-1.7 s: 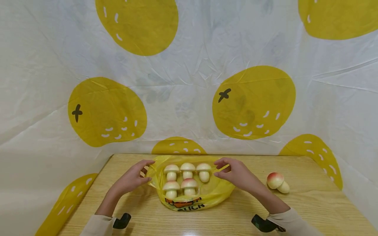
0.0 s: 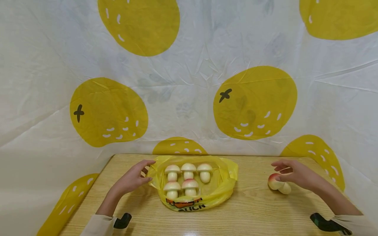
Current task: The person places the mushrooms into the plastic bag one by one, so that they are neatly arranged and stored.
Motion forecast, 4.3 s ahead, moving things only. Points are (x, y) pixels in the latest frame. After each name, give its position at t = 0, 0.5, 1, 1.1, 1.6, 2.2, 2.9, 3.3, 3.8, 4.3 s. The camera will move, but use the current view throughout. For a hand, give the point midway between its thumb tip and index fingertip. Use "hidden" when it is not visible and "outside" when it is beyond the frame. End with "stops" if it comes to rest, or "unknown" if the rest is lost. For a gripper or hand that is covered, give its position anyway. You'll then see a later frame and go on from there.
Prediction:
cream mushroom with red-tipped cap: (278, 184) (278, 184) (277, 185) (276, 184) (276, 184) (273, 184) (273, 184) (269, 179) (257, 168) (245, 162)
right hand: (278, 173) (282, 177) (278, 179) (279, 180) (279, 179) (276, 180) (275, 181) (271, 176) (261, 165) (248, 160)

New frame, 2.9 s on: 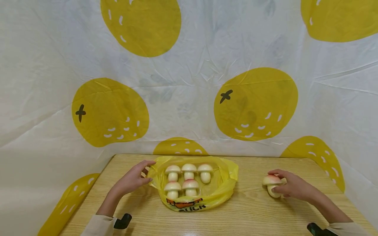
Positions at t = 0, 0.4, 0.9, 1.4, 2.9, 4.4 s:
cream mushroom with red-tipped cap: (273, 185) (269, 180) (257, 168) (245, 162) (206, 170) (207, 186)
right hand: (275, 182) (271, 177) (261, 165) (248, 161) (209, 168) (210, 187)

